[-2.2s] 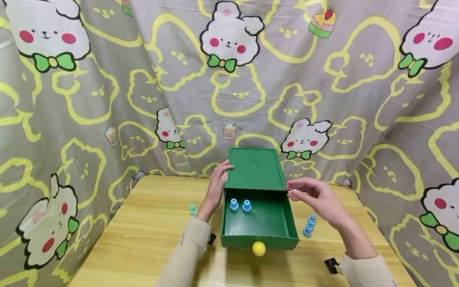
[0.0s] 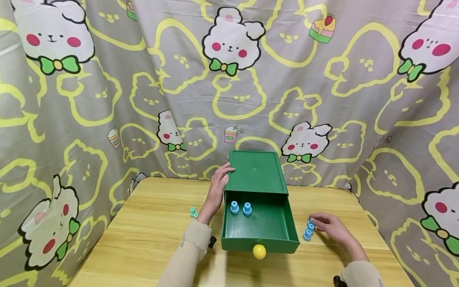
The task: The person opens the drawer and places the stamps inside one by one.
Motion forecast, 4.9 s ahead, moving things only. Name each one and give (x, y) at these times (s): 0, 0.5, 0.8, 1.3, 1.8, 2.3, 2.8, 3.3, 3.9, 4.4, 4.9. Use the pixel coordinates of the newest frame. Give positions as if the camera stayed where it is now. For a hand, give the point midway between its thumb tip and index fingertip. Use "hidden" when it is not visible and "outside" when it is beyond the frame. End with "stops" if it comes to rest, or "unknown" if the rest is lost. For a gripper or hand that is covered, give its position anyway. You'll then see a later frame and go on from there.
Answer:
small blue stamp: (312, 222) (311, 222) (314, 221) (316, 217) (316, 211) (313, 202) (305, 198) (282, 200) (267, 200) (264, 201) (262, 206)
right hand: (313, 221) (314, 220) (317, 218) (321, 214) (319, 207) (318, 198) (309, 194) (285, 196) (267, 198) (263, 200) (260, 204)

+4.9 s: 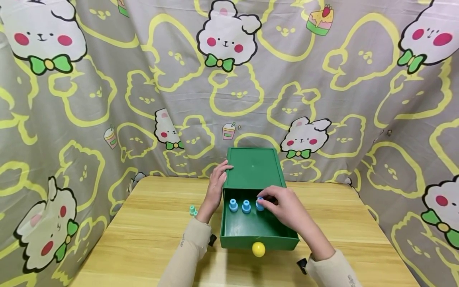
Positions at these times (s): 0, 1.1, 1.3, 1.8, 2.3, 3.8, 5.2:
right hand: (258, 202) (258, 207) (258, 207) (258, 205) (262, 203) (321, 211) (311, 223)

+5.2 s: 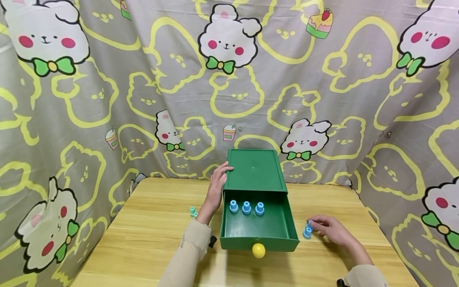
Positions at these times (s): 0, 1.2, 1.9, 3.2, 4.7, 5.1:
small blue stamp: (310, 226) (313, 214) (309, 205) (288, 198) (274, 202) (274, 203)
right hand: (311, 225) (316, 210) (313, 201) (292, 194) (274, 200) (273, 202)

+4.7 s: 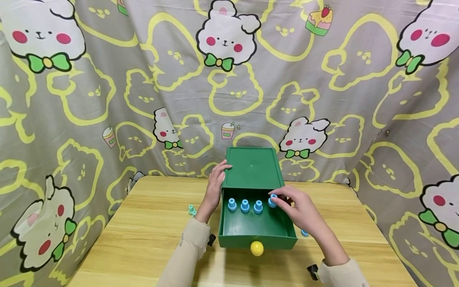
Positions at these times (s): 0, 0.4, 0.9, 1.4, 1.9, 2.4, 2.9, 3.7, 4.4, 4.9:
small blue stamp: (273, 201) (272, 202) (272, 204) (272, 205) (272, 206) (271, 206) stops
right hand: (273, 199) (271, 200) (271, 202) (271, 201) (271, 202) (270, 203) (270, 204) (269, 206) (269, 204) (286, 195)

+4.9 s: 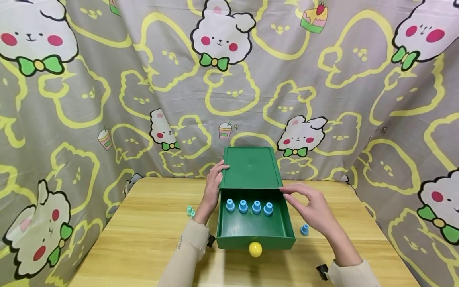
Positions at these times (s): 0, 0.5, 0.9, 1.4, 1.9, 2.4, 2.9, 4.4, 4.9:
small blue stamp: (305, 230) (305, 230) (305, 230) (305, 230) (303, 231) (300, 230) (301, 228) (298, 218) (297, 214)
right hand: (283, 194) (296, 200) (298, 214) (297, 230) (300, 233) (299, 230) (300, 225) (297, 215) (298, 209)

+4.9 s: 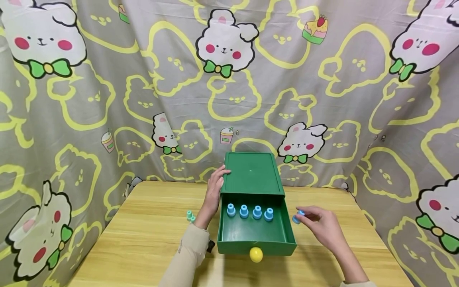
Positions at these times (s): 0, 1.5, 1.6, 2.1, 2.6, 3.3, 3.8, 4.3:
small blue stamp: (298, 217) (286, 203) (286, 202) (282, 203) (265, 215) (255, 221) (255, 225) (255, 226)
right hand: (298, 214) (288, 199) (287, 199) (281, 200) (263, 216) (251, 223) (251, 228) (252, 230)

